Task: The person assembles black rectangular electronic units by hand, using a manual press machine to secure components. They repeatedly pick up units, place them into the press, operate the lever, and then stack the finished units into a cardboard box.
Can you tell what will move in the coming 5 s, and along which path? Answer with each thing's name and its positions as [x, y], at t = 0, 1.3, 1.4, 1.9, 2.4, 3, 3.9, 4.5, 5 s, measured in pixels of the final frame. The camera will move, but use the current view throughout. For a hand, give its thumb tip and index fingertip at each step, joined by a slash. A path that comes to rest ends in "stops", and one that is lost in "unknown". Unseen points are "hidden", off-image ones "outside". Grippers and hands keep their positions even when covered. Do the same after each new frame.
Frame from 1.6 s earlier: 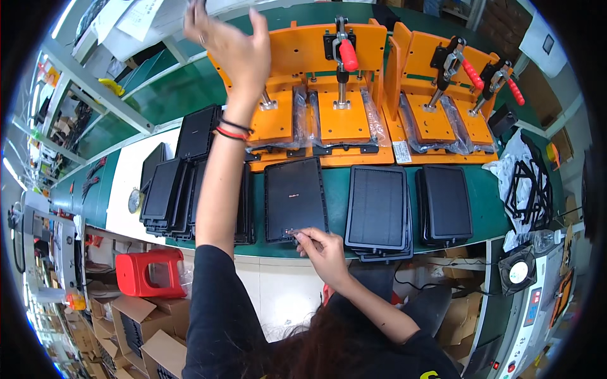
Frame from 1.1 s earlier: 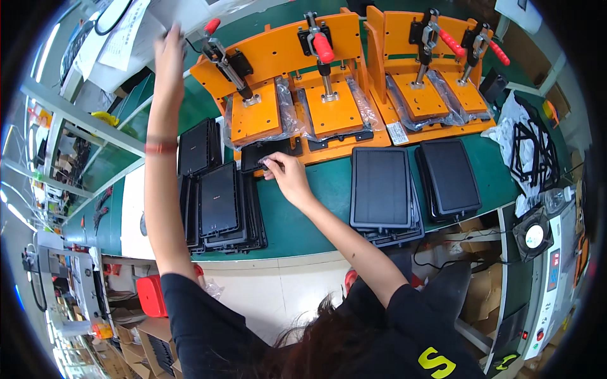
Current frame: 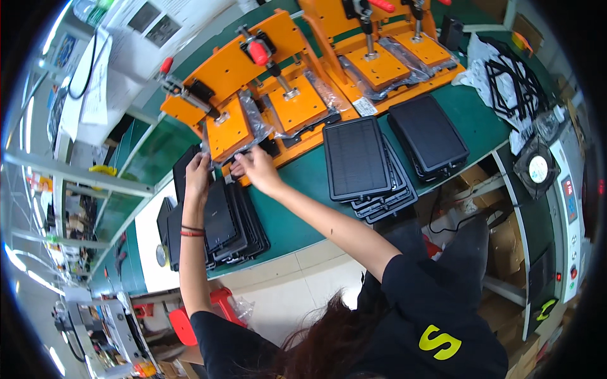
black framed solar panel: hidden [250, 164] [252, 174] [301, 202] [343, 191] [421, 143] [441, 110] [429, 130] [431, 131]
red-handled press lever: [167, 65] [167, 65] [167, 65] [166, 65] [190, 97] [185, 111] stops
left hand: [207, 152]/[213, 152] [190, 129]/[212, 123] [188, 128]/[216, 130] [121, 75]/[151, 66] [216, 82]/[214, 79] [349, 30]/[410, 57] [409, 40]/[413, 50] [411, 70]/[412, 81] [406, 100]/[399, 105]
right hand: [240, 155]/[242, 153] [245, 175]/[250, 178] [252, 192]/[256, 195] [320, 246]/[318, 243] [364, 241]/[360, 234] [437, 207]/[446, 186] [458, 156]/[462, 159] [443, 168]/[451, 172] [463, 91]/[442, 88]

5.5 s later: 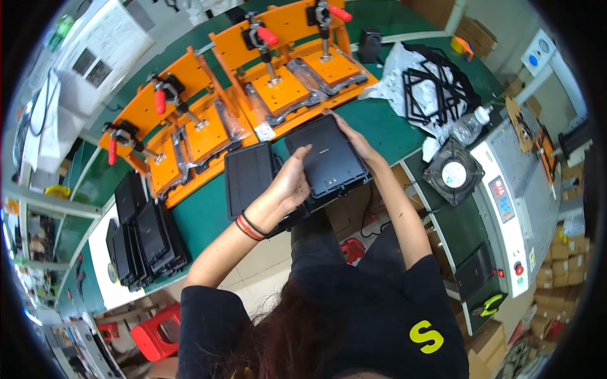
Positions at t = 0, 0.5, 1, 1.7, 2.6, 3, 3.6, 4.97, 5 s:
left hand: [314, 144]/[326, 147] [290, 147]/[305, 148] [217, 181]/[230, 173] [223, 184]/[231, 172] [214, 198]/[221, 187] [237, 240]/[226, 226] [289, 235]/[298, 221] [460, 250]/[463, 251] [468, 247]/[471, 248]
right hand: [342, 119]/[328, 113] [375, 108]/[357, 100] [268, 184]/[283, 165] [269, 176]/[282, 162] [263, 193]/[278, 170] [244, 140]/[251, 137] [226, 155]/[243, 157] outside outside

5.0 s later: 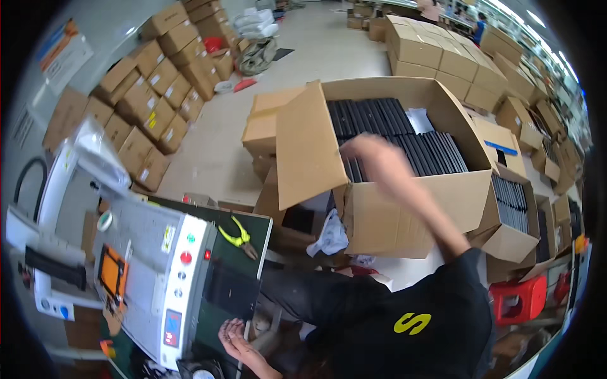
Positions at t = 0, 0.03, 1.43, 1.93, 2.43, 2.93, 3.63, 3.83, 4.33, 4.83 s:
black plastic frame: hidden hidden [230, 352] [224, 268] [192, 269] [130, 271] [122, 273] stops
black plastic frame: [111, 269] [111, 269] [111, 269] [111, 269] [127, 286] outside outside outside [214, 327] [246, 347]
left hand: [234, 333]/[232, 322] [225, 327]/[224, 316] [200, 370]/[195, 360] [132, 288]/[113, 299] [127, 257]/[105, 280] outside outside outside/[175, 375] [250, 327]/[180, 337] [248, 348]/[257, 316]
right hand: [356, 186]/[341, 178] [384, 154]/[372, 146] [272, 337]/[254, 341] [272, 271]/[261, 274] [239, 266]/[227, 263] [143, 284]/[144, 280] [194, 244]/[186, 230] [210, 245]/[199, 229] [209, 324]/[166, 286] [221, 312]/[195, 342]

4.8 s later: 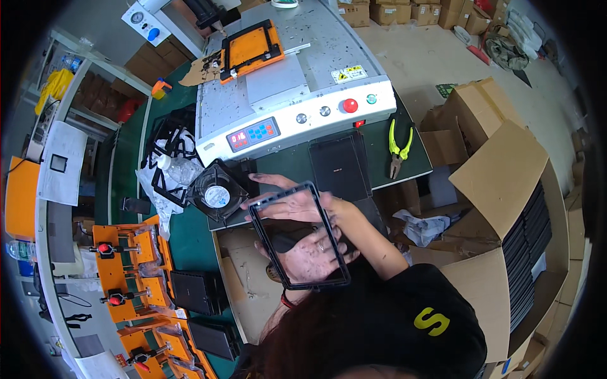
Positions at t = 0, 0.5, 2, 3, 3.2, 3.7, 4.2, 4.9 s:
red-handled press lever: [103, 248] [103, 248] [103, 248] [103, 248] [103, 248] [103, 248] [104, 248] [82, 252]
black plastic frame: [300, 236] [278, 212] [273, 206] [269, 219] [227, 250] [172, 285] [170, 237] [163, 245]
thin black solar panel: [340, 169] [341, 168] [287, 198] [269, 219] [227, 251] [171, 286] [169, 238] [162, 245]
left hand: [293, 232]/[335, 219] [256, 211]/[292, 184] [238, 216]/[279, 174] [256, 247]/[254, 226] [232, 277]/[216, 268] [180, 306]/[174, 298] [109, 236]/[90, 249] [79, 239]/[73, 261]
right hand: [330, 192]/[258, 180] [351, 204]/[340, 176] [313, 227]/[297, 222] [266, 194]/[260, 189] [214, 233]/[207, 221] [207, 299]/[189, 294] [190, 248]/[184, 244] [164, 247]/[163, 247]

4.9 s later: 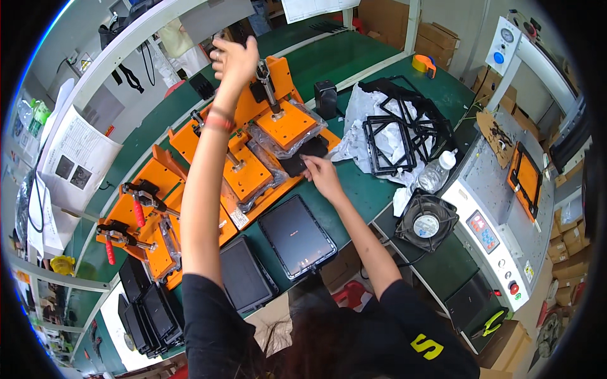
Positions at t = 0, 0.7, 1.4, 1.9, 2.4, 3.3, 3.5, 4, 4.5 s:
red-handled press lever: [237, 52] [241, 54] [241, 54] [241, 54] [241, 54] [241, 54] [241, 54] [235, 49] [278, 78]
black framed solar panel: hidden hidden hidden [305, 153] [296, 153] [321, 175] [319, 173] [342, 208] [339, 209]
left hand: [254, 42]/[212, 43] [264, 147]/[279, 159] [258, 149]/[269, 154] [248, 135]/[268, 135] [237, 132]/[251, 127] [236, 129]/[248, 128] [242, 135]/[237, 139] [210, 36]/[220, 37] [297, 81]/[295, 81]
right hand: [307, 160]/[302, 157] [301, 143]/[297, 147] [298, 144]/[294, 151] [298, 141]/[295, 154] [295, 149]/[298, 162] [331, 197]/[325, 204] [331, 187]/[324, 198] [348, 226]/[340, 232] [347, 236]/[342, 241]

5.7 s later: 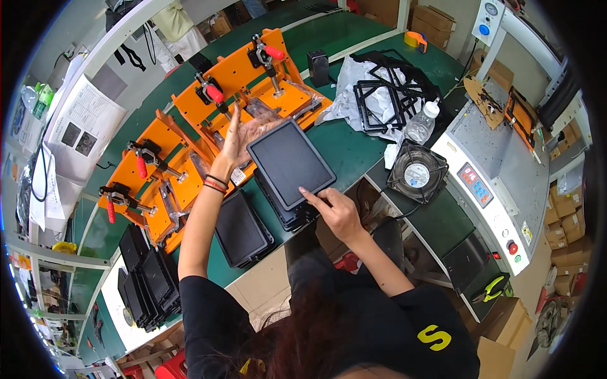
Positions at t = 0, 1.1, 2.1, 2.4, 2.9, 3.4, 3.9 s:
black framed solar panel: [291, 163] [289, 182] [297, 188] stops
left hand: [235, 103]/[278, 114] [237, 138]/[255, 136] [325, 228]/[311, 203] [422, 229]/[428, 220] [452, 219]/[452, 216] [452, 251]/[456, 247] [402, 268]/[410, 267]
right hand: [317, 203]/[304, 187] [319, 206]/[313, 192] [383, 190]/[374, 166] [491, 334]/[503, 327] outside unknown

